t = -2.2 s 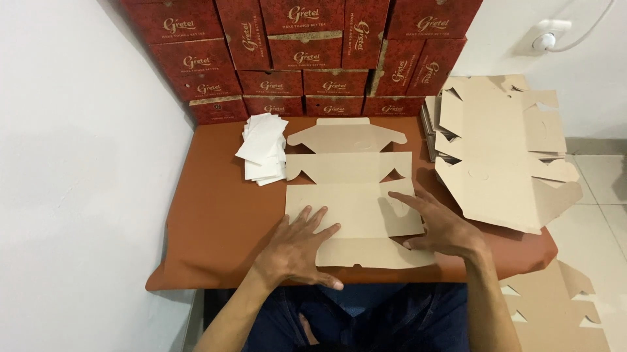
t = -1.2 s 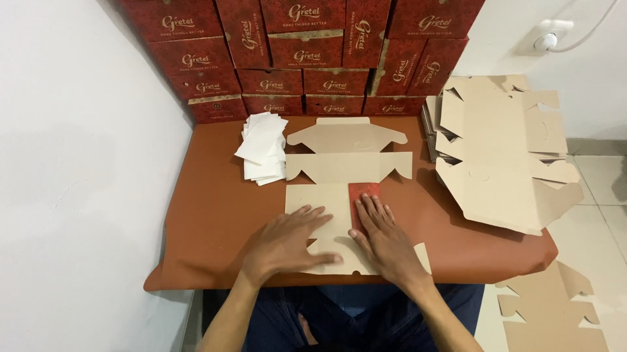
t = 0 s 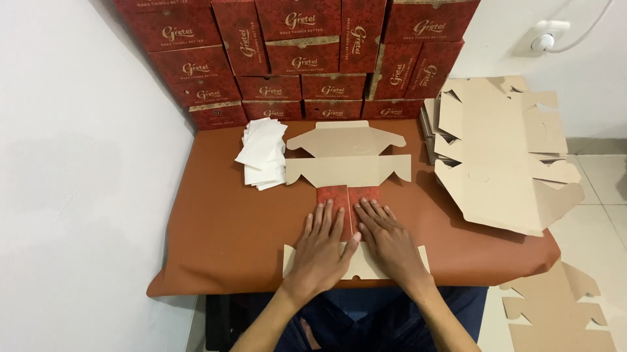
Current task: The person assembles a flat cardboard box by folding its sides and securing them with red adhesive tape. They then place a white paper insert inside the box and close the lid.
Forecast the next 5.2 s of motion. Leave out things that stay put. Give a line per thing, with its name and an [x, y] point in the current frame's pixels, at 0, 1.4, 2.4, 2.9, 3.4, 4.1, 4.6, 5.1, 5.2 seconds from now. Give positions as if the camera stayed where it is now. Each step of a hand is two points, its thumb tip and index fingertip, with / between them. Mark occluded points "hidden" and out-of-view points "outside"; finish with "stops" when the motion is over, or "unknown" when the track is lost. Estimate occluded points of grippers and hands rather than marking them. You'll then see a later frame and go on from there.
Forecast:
red and tan folding cardboard box: [349, 203] [348, 204] [350, 204] [352, 203] [356, 201] [368, 191] [368, 194] [376, 204] [376, 202]
left hand: [359, 235]/[341, 206] [318, 233]/[323, 199] [313, 231]/[303, 209] [312, 235]/[300, 211] [311, 234]/[302, 209] [339, 198]/[316, 168] [336, 199]/[318, 167] [336, 193]/[337, 165] [335, 192]/[340, 167]
right hand: [361, 227]/[357, 203] [369, 225]/[359, 210] [408, 211]/[408, 200] [388, 142]/[390, 135] [392, 146]/[390, 137] [433, 223]/[436, 179] [442, 221]/[445, 187] [440, 228]/[456, 225] [439, 232]/[457, 227]

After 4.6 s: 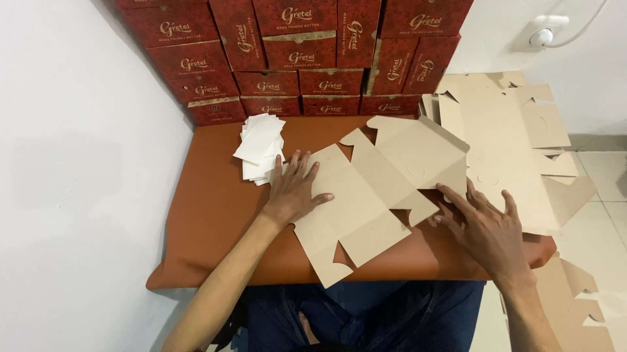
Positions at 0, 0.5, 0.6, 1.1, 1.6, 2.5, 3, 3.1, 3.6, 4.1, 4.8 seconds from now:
left hand: [334, 195]/[317, 162] [334, 189]/[336, 161] [333, 187]/[338, 162] [255, 221]/[304, 202] [280, 238]/[303, 227] [314, 223]/[321, 216] [331, 210]/[336, 201] [332, 209]/[335, 201] [338, 213]/[335, 207] [337, 216]/[339, 208] [338, 218]/[340, 205]
right hand: [440, 216]/[442, 183] [437, 223]/[453, 220] [435, 227]/[453, 221] [363, 257]/[352, 234] [359, 212]/[358, 216] [355, 204]/[349, 208] [355, 205]/[347, 208] [354, 205]/[348, 209] [350, 212]/[345, 210] [424, 248]/[392, 203] [375, 202]/[377, 199]

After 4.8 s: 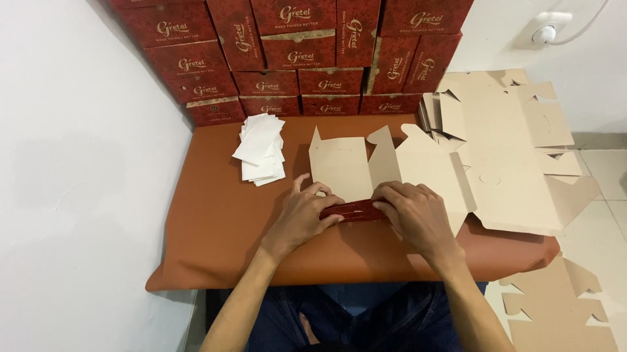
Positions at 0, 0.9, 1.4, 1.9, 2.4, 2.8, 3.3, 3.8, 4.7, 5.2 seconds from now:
red and tan folding cardboard box: [370, 181] [367, 178] [366, 177] [364, 177] [361, 178] [360, 177] [346, 183] [347, 197] [341, 193] [357, 194]
left hand: [337, 219]/[339, 207] [339, 219]/[341, 206] [340, 218]/[341, 205] [340, 218]/[341, 206] [339, 218]/[341, 206] [336, 220]/[341, 207] [353, 243]/[349, 220] [295, 207]/[297, 203] [315, 215]/[314, 199] [344, 251]/[338, 218]
right hand: [375, 204]/[377, 200] [365, 206]/[365, 203] [362, 208]/[362, 203] [361, 215]/[360, 209] [361, 217]/[363, 213] [358, 214]/[358, 200] [372, 212]/[368, 216] [393, 226]/[393, 215] [409, 191]/[385, 181] [409, 228]/[397, 228]

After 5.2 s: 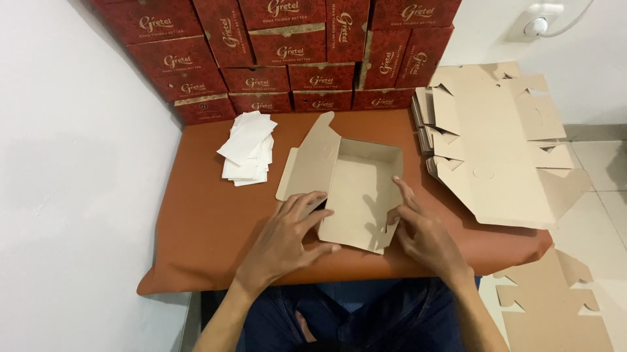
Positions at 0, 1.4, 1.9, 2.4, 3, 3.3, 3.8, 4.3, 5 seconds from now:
red and tan folding cardboard box: [350, 192] [341, 181] [337, 182] [337, 177] [338, 177] [339, 175] [338, 175] [344, 175] [345, 174]
left hand: [338, 249]/[331, 216] [351, 229]/[362, 217] [340, 226]/[356, 220] [347, 216]/[356, 211] [322, 227]/[340, 214] [342, 209]/[340, 203] [349, 218]/[332, 192] [346, 211]/[348, 204] [348, 211]/[347, 198]
right hand: [403, 225]/[391, 225] [412, 224]/[402, 215] [412, 228]/[400, 218] [396, 223]/[398, 210] [388, 225]/[400, 208] [386, 226]/[399, 210] [385, 221]/[396, 208] [386, 209]/[404, 206] [377, 202]/[388, 189]

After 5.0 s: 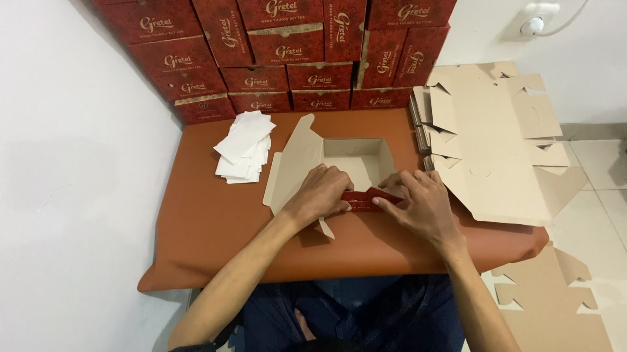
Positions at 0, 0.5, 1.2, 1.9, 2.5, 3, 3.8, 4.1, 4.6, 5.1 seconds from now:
left hand: [346, 209]/[345, 196] [348, 211]/[346, 196] [360, 202]/[365, 185] [334, 200]/[338, 192] [337, 194]/[339, 187] [335, 196]/[338, 189] [344, 200]/[347, 190] [346, 202]/[344, 196] [346, 201]/[346, 185] [338, 203]/[347, 186]
right hand: [374, 200]/[385, 187] [373, 198]/[381, 193] [365, 206]/[373, 197] [365, 204]/[374, 199] [364, 208]/[372, 201] [367, 207]/[374, 201] [365, 207]/[370, 200] stops

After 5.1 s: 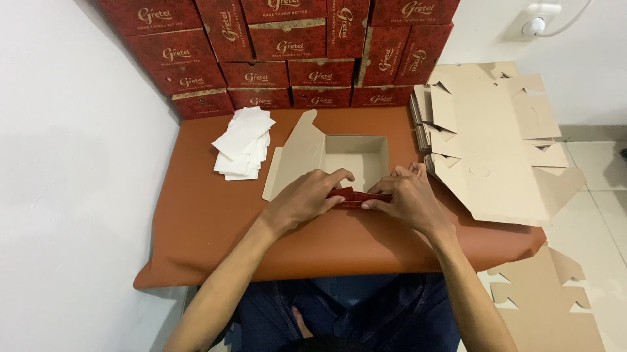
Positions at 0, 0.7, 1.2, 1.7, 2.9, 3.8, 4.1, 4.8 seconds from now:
white paper insert: [243, 134] [243, 134] [243, 134] [243, 134] [243, 133] [341, 153] [344, 163] [341, 178]
left hand: [339, 201]/[348, 184] [344, 209]/[348, 200] [336, 200]/[340, 201] [301, 180]/[305, 179] [231, 141]/[206, 138] [312, 142]/[313, 132] [315, 150]/[321, 145] [287, 131]/[288, 118]
right hand: [364, 207]/[369, 197] [361, 212]/[369, 196] [381, 146]/[379, 141] [374, 181]/[379, 174] [337, 139]/[336, 132] [359, 140]/[356, 131] [363, 149]/[360, 141] [393, 133]/[401, 120]

